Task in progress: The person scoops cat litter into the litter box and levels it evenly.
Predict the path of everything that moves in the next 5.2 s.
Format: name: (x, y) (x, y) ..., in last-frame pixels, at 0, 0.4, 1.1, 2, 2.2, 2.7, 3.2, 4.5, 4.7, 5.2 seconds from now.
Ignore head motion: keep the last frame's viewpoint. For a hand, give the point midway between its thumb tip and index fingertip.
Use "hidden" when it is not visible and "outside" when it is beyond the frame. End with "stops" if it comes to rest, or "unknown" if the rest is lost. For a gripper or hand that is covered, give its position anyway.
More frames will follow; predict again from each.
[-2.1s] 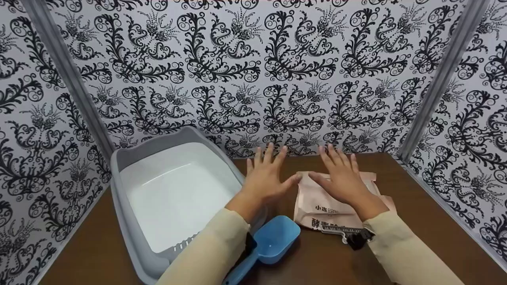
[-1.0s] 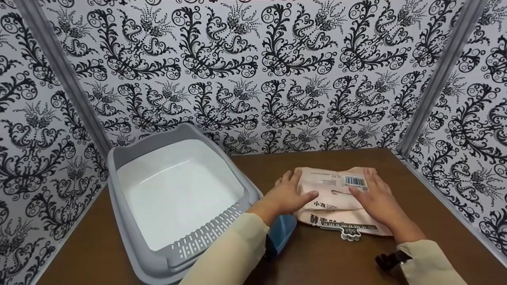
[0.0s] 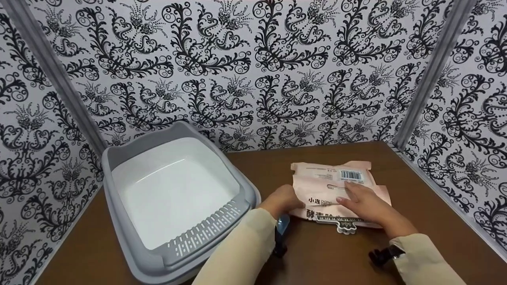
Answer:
piano-key bag clip: (345, 222) (345, 222) (334, 214) (331, 203) (330, 202) (333, 202) (333, 203) (315, 241) (314, 246) (307, 255)
left hand: (300, 208) (299, 210) (297, 202) (289, 191) (297, 183) (306, 199) (304, 203) stops
right hand: (343, 192) (341, 195) (330, 210) (336, 209) (336, 208) (338, 208) (337, 208) (326, 245) (322, 248) (319, 255)

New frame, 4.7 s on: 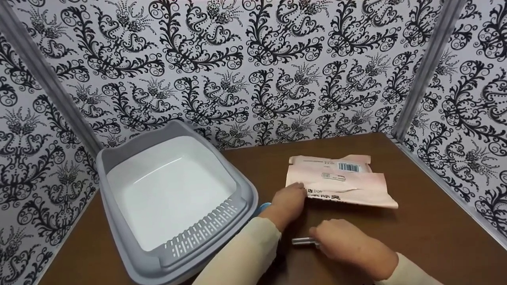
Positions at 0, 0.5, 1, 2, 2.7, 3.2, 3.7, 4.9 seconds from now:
piano-key bag clip: (313, 241) (306, 251) (308, 255) (320, 255) stops
right hand: (321, 244) (318, 251) (321, 258) (325, 210) (380, 180) (386, 188) (378, 194) (385, 186)

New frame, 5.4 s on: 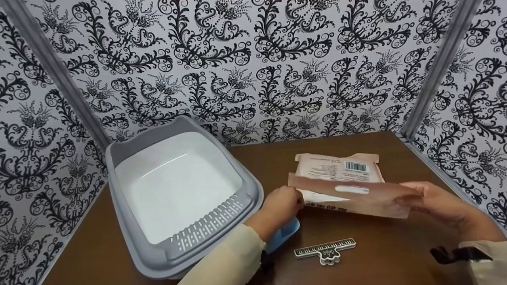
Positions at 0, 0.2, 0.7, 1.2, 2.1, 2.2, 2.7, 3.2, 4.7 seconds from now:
pink cat litter bag: (345, 186) (344, 188) (343, 192) (345, 202) stops
left hand: (302, 208) (300, 211) (296, 211) (309, 212) (312, 220) (311, 220) (313, 217) (313, 219) (326, 232)
right hand: (395, 201) (399, 213) (398, 229) (394, 239) (347, 235) (344, 237) (346, 230) stops

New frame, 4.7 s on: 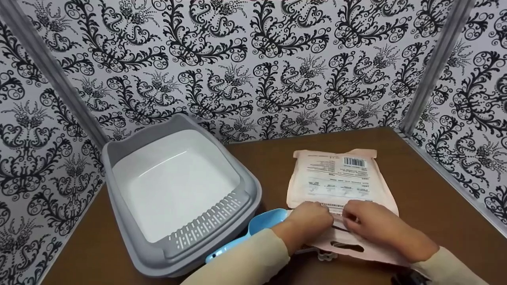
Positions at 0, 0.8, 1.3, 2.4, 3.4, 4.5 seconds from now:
left hand: (325, 228) (326, 215) (322, 213) (321, 208) (327, 181) (343, 178)
right hand: (346, 224) (347, 223) (339, 226) (343, 239) (341, 230) (340, 238)

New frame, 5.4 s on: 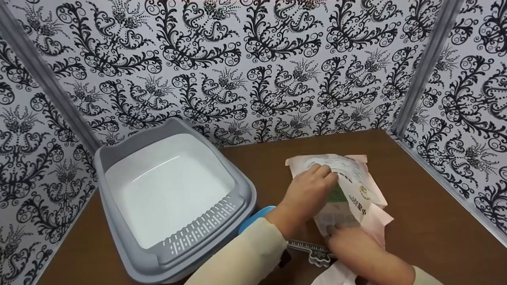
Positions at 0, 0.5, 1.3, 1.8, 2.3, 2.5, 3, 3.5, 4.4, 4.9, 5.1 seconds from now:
pink cat litter bag: (345, 203) (344, 202) (339, 203) (336, 202) (323, 199) (320, 198) (315, 196) stops
blue plastic scoop: (254, 220) (254, 220) (254, 220) (254, 220) (254, 220) (254, 220) (254, 220) (245, 231) (252, 234) (265, 216) (273, 214)
left hand: (333, 182) (331, 186) (332, 188) (327, 192) (303, 190) (294, 190) (257, 216) (235, 255) (243, 253) (252, 235) (262, 228)
right hand: (345, 256) (344, 256) (345, 201) (344, 200) (318, 197) (309, 198) (306, 203) stops

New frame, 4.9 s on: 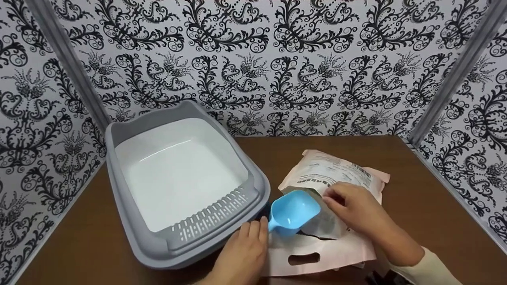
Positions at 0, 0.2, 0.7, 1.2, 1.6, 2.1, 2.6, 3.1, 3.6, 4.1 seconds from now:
blue plastic scoop: (292, 214) (300, 213) (306, 212) (312, 206) (319, 202) (318, 193) (316, 192) (318, 193) stops
left hand: (264, 230) (275, 224) (290, 218) (302, 215) (310, 211) (317, 205) (317, 204) (312, 203) (307, 210) (306, 213)
right hand: (325, 203) (325, 203) (325, 201) (326, 197) (328, 195) stops

